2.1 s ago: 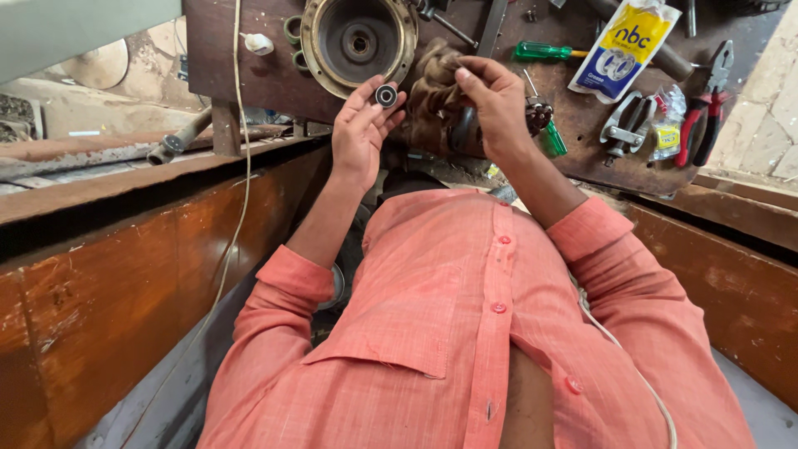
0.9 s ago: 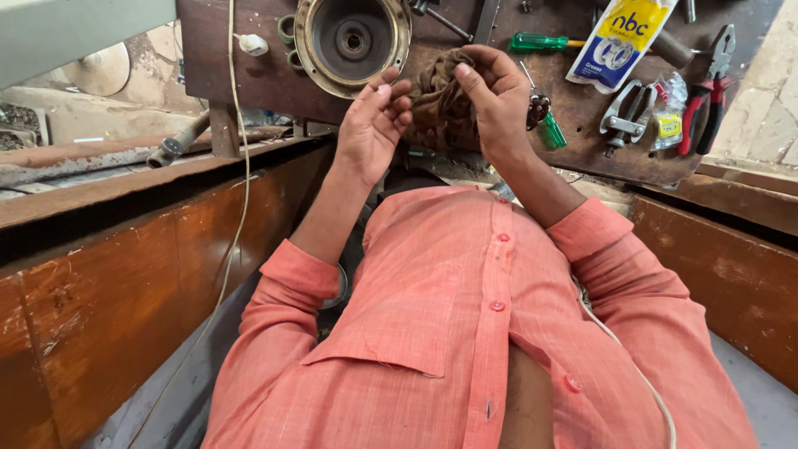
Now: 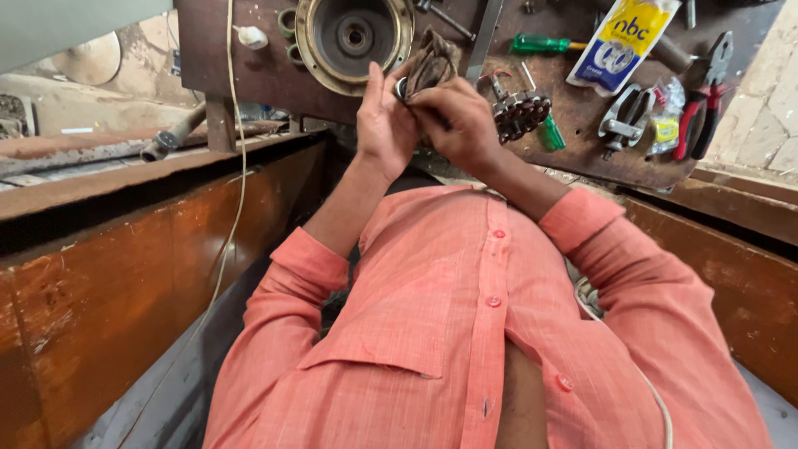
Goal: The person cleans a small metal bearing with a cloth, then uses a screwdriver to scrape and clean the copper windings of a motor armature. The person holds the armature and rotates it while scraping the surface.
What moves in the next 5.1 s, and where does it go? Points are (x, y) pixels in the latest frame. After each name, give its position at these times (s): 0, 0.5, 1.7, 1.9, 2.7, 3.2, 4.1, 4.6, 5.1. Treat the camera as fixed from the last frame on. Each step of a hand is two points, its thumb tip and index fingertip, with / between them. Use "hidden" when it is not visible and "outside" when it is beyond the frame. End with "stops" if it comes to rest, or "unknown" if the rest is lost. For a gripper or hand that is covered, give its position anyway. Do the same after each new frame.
small metal ball bearing: (403, 87) (408, 80) (598, 79) (592, 117) (585, 112) stops
dirty brown cloth: (430, 69) (422, 108) (464, 51) (464, 51) (464, 51) (483, 76) (446, 100) stops
motor armature with copper windings: (519, 115) (519, 115) (519, 115) (519, 115) (535, 118) (597, 139) (681, 93) (629, 145) (595, 151)
left hand: (373, 67)/(415, 57) (422, 109)/(371, 57) (436, 97)/(423, 66) (459, 120)/(446, 91) (436, 113)/(428, 101) (509, 167)/(537, 111) (483, 47)/(458, 52) (533, 181)/(558, 158) (529, 203)/(547, 169)
right hand: (424, 97)/(426, 82) (417, 91)/(419, 70) (580, 89)/(615, 61) (578, 119)/(608, 97) (479, 142)/(554, 96) (546, 179)/(612, 105) (582, 134)/(707, 61) (557, 214)/(678, 77) (564, 251)/(683, 84)

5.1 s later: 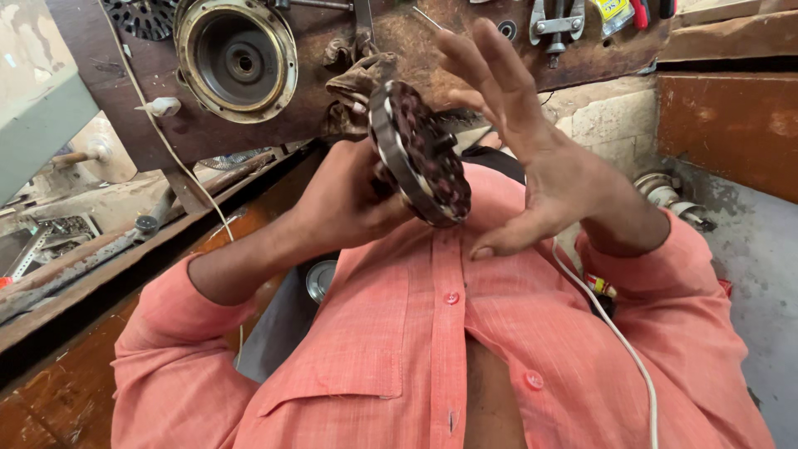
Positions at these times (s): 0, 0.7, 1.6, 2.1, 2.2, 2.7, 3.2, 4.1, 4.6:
motor armature with copper windings: (419, 153) (431, 144) (419, 149) (336, 166) (304, 177) (276, 205) (206, 152) outside outside
flat metal file with black handle: (364, 27) (364, 27) (364, 27) (364, 27) (364, 27) (364, 27) outside outside outside
left hand: (427, 203)/(432, 158) (399, 151)/(393, 151) (394, 147)/(393, 123) (363, 206)/(355, 176) (330, 207)/(319, 176) (313, 232)/(297, 203) (249, 179)/(236, 155) (232, 22)/(217, 1) (217, 34)/(202, 18)
right hand: (471, 250)/(480, 30) (483, 254)/(503, 78) (463, 160)/(463, 140) (496, 64)/(494, 56) (515, 42)/(513, 40) (388, 14)/outside outside (354, 19)/outside outside

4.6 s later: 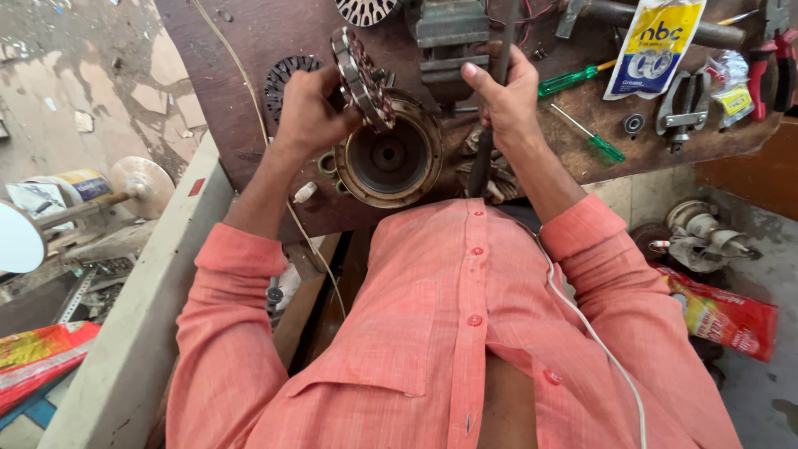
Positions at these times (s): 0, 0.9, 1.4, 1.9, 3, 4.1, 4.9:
motor armature with copper windings: (363, 79) (391, 114) (403, 104) (404, 105) (413, 109) (395, 106) (399, 118)
flat metal file with black handle: (497, 81) (469, 66) (445, 75) (439, 84) (461, 61) (434, 41) (442, 80)
left hand: (357, 107)/(347, 92) (386, 137)/(388, 119) (398, 135)/(397, 116) (400, 131)/(399, 110) (408, 136)/(408, 116) (396, 138)/(401, 125) (392, 127)/(396, 113)
right hand: (470, 67)/(484, 55) (489, 112)/(510, 72) (456, 141)/(463, 105) (455, 147)/(453, 113) (460, 133)/(457, 92) (449, 133)/(443, 91) (451, 138)/(449, 99)

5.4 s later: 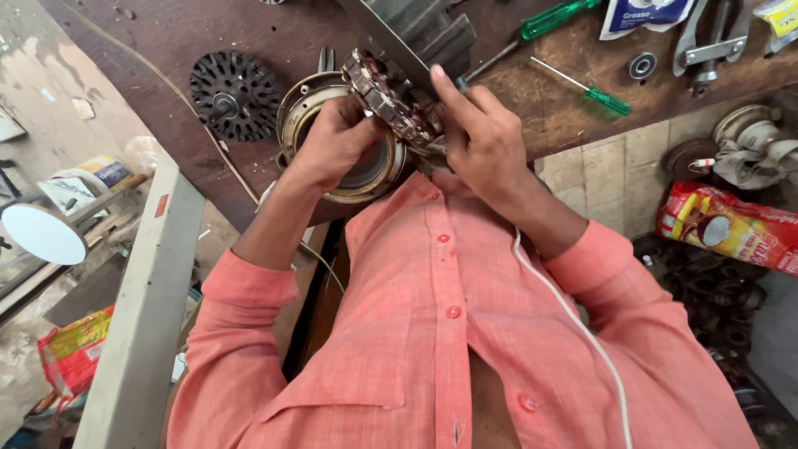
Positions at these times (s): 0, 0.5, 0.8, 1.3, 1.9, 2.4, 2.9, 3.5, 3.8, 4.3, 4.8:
flat metal file with black handle: (416, 65) (444, 103) (436, 102) (422, 66) (435, 91) (416, 97) (429, 91) (424, 95) (420, 83) (426, 91) (423, 73)
left hand: (387, 121)/(397, 114) (385, 104)/(382, 119) (389, 104)/(388, 114) (383, 104)/(386, 118) (372, 102)/(379, 121) (357, 89)/(372, 123) (361, 102)/(371, 132) (367, 110)/(373, 118) (364, 103)/(374, 127) (360, 97)/(368, 127) (357, 86)/(365, 127)
right hand: (456, 129)/(445, 89) (466, 126)/(456, 85) (462, 129)/(456, 85) (459, 129)/(452, 89) (444, 151)/(447, 102) (452, 140)/(440, 101) (450, 138)/(439, 95) (452, 132)/(445, 93) (454, 130)/(444, 91) (453, 136)/(446, 93) (460, 128)/(447, 83)

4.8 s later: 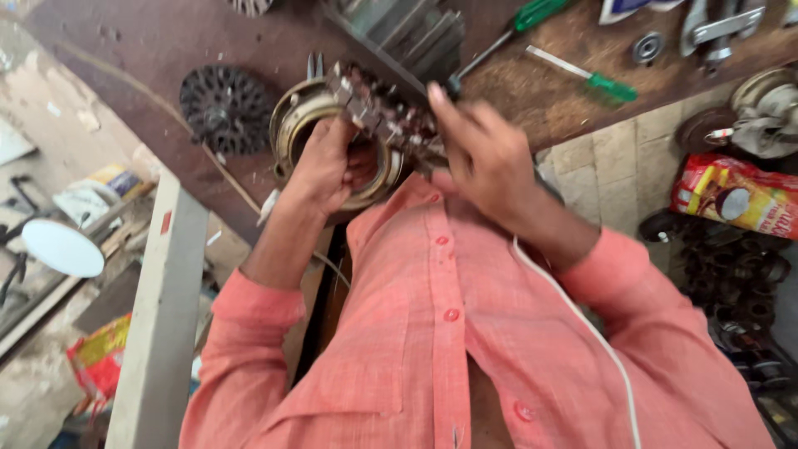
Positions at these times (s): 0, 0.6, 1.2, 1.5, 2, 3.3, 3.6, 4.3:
dirty brown cloth: (426, 160) (426, 160) (426, 160) (426, 160) (426, 160) hidden (477, 123) hidden
motor armature with copper windings: (385, 114) (385, 109) (379, 111) (382, 115) (384, 115) (317, 92) (317, 115) (364, 105)
flat metal file with black handle: (411, 82) (403, 76) (392, 74) (394, 79) (435, 113) (550, 124) (550, 124) hidden
left hand: (349, 97)/(360, 137) (356, 97)/(366, 132) (351, 110)/(359, 142) (355, 111)/(374, 144) (355, 117)/(365, 142) (293, 99)/(298, 117) (298, 119)/(306, 139) (349, 117)/(345, 131)
right hand: (453, 133)/(436, 91) (451, 131)/(433, 89) (445, 139)/(427, 99) (443, 127)/(426, 86) (461, 153)/(462, 110) unknown

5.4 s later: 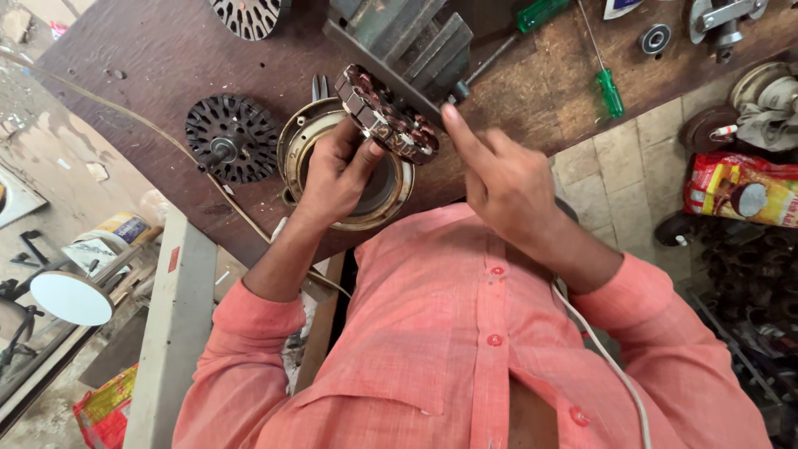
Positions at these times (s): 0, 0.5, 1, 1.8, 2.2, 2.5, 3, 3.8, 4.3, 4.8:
motor armature with copper windings: (387, 114) (397, 114) (385, 119) (397, 112) (389, 107) (391, 115) (395, 109) (381, 118) (396, 97) (379, 113)
flat metal file with black handle: (421, 102) (418, 91) (421, 116) (421, 77) (406, 72) (411, 88) (428, 96) (408, 98) (418, 73) (421, 104)
left hand: (383, 142)/(386, 127) (387, 145)/(393, 135) (383, 141)/(384, 129) (382, 136)/(389, 142) (370, 121)/(384, 139) (368, 124)/(378, 146) (358, 128)/(372, 147) (372, 122)/(379, 147) (358, 112)/(371, 146) (358, 127)/(378, 145)
right hand: (475, 160)/(451, 116) (457, 142)/(436, 97) (458, 139)/(437, 94) (455, 129)/(436, 80) (459, 136)/(438, 91) (461, 140)/(440, 93) (459, 139)/(433, 92) (461, 142)/(436, 91) (457, 140)/(442, 95) (454, 129)/(442, 80)

